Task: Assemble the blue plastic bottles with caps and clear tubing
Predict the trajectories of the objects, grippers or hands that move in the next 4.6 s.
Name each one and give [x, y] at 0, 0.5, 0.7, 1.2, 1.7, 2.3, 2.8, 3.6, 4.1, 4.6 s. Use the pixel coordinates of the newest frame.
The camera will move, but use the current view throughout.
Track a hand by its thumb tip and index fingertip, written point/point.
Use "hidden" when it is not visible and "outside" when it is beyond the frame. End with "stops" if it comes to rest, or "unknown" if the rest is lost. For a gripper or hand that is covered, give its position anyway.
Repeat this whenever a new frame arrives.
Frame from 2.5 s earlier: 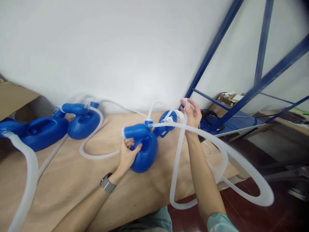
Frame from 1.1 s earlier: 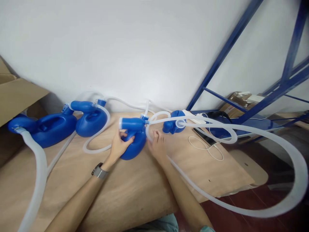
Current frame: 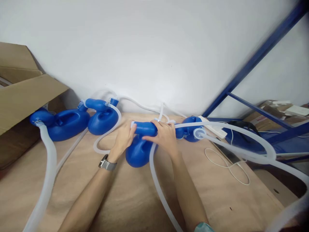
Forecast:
blue funnel attachment with handle: [145, 129] [145, 129] [146, 129] [146, 130] [148, 131] [152, 130] [151, 129] [152, 129] [153, 129] [155, 134]
clear corrugated tube with cap: [258, 139] [255, 141] [255, 141] [255, 141] [255, 141] [265, 136] [264, 135] [266, 132] [266, 130] [268, 143]
translucent silicone insert: [133, 127] [128, 126] [122, 125] hidden hidden hidden hidden [121, 130] stops
white plastic ring: [134, 128] [133, 128] [134, 127] [135, 128] [137, 129] [122, 131] [121, 134] [119, 138] stops
left hand: [135, 123]/[136, 126] [128, 119]/[129, 118] [125, 125]/[124, 121] [130, 125]/[129, 128] [140, 130]/[135, 135] [131, 134]/[127, 136] [148, 132]/[145, 123] [149, 132]/[146, 124] [149, 133]/[146, 125] [158, 139]/[149, 130]
right hand: [142, 135]/[150, 123] [144, 137]/[150, 122] [145, 136]/[151, 122] [146, 138]/[151, 122] [148, 138]/[152, 122] [164, 131]/[164, 125] [163, 130]/[163, 136] [166, 127]/[164, 130] [173, 119]/[171, 122] [188, 119]/[180, 127]

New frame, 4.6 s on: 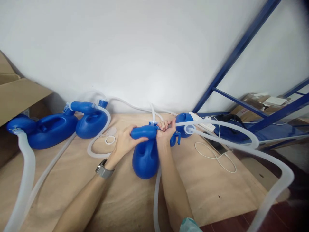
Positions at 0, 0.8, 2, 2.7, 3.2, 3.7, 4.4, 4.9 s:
blue funnel attachment with handle: [144, 133] [146, 132] [145, 133] [148, 133] [115, 134] [123, 135] [122, 138] [122, 138]
blue plastic bottle: [146, 159] [146, 159] [146, 159] [146, 159] [152, 154] [152, 155] [153, 158] [154, 157]
clear corrugated tube with cap: [246, 132] hidden [248, 128] [253, 157] [226, 138] stops
left hand: [148, 137]/[139, 129] [149, 137]/[141, 131] [148, 137]/[140, 131] [149, 137]/[141, 127] [118, 131]/[111, 133] [128, 133]/[122, 121] [140, 108]/[140, 108] [135, 132]/[137, 116]

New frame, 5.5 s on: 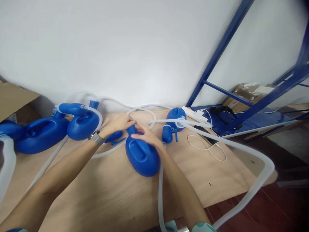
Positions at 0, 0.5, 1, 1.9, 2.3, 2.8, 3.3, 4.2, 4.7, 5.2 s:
blue funnel attachment with handle: [168, 134] [168, 134] [168, 134] [164, 162] [155, 162] [143, 165] [147, 157] [150, 159] [124, 167] [126, 185]
blue plastic bottle: [142, 154] [142, 156] [143, 159] [130, 161] stops
clear corrugated tube with cap: [261, 178] [261, 178] [261, 178] [268, 187] [272, 193] [268, 190] [270, 190] [269, 186] [264, 186] [266, 185]
translucent silicone insert: hidden hidden hidden [144, 154] [137, 154] [113, 167] [87, 142] [87, 143] stops
white plastic ring: hidden hidden hidden hidden hidden [123, 165] [126, 156] [97, 147] [100, 149] [100, 149]
left hand: [136, 122]/[129, 127] [135, 124]/[128, 129] [110, 126]/[100, 133] [143, 157]/[142, 139] [140, 152]/[145, 154] [89, 149]/[103, 156] [92, 138]/[79, 133] [104, 144]/[99, 152] [121, 168]/[115, 157] [121, 173]/[118, 169]

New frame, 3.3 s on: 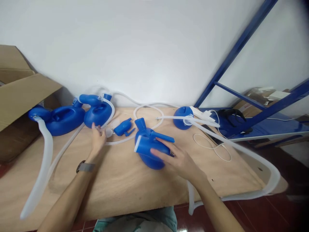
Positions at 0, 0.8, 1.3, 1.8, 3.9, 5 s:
blue funnel attachment with handle: [154, 148] [158, 148] [135, 152] [136, 167] [112, 150] [105, 133]
clear corrugated tube with cap: [273, 185] [271, 181] [266, 180] [268, 180] [268, 183] [201, 204]
white plastic ring: [138, 144] [110, 135] [112, 138] stops
left hand: [105, 127]/[95, 121] [117, 132]/[112, 139] [134, 151]/[128, 143] [133, 157]/[128, 154] [115, 157]/[106, 148] [192, 171]/[191, 153]
right hand: [165, 153]/[150, 150] [171, 154]/[156, 150] [149, 161]/[145, 157] [161, 171]/[153, 162] [189, 125]/[176, 129] [192, 112]/[191, 116]

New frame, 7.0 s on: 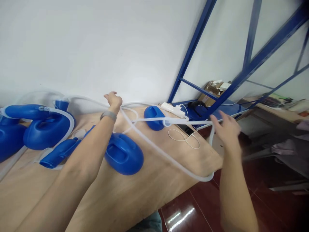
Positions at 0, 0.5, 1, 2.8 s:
clear corrugated tube with cap: [205, 179] [198, 189] [235, 163] [211, 155]
left hand: [118, 100]/[116, 93] [134, 113]/[131, 110] unknown
right hand: [209, 118]/[215, 114] [226, 155]/[212, 160] [234, 141]/[233, 141] [160, 116]/[160, 115]

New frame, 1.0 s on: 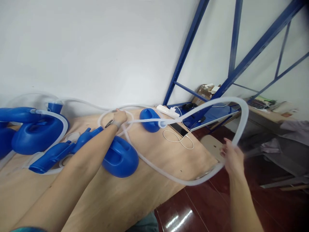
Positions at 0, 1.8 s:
clear corrugated tube with cap: [225, 161] [203, 154]
right hand: [223, 140]/[222, 140] [154, 118]/[155, 117]

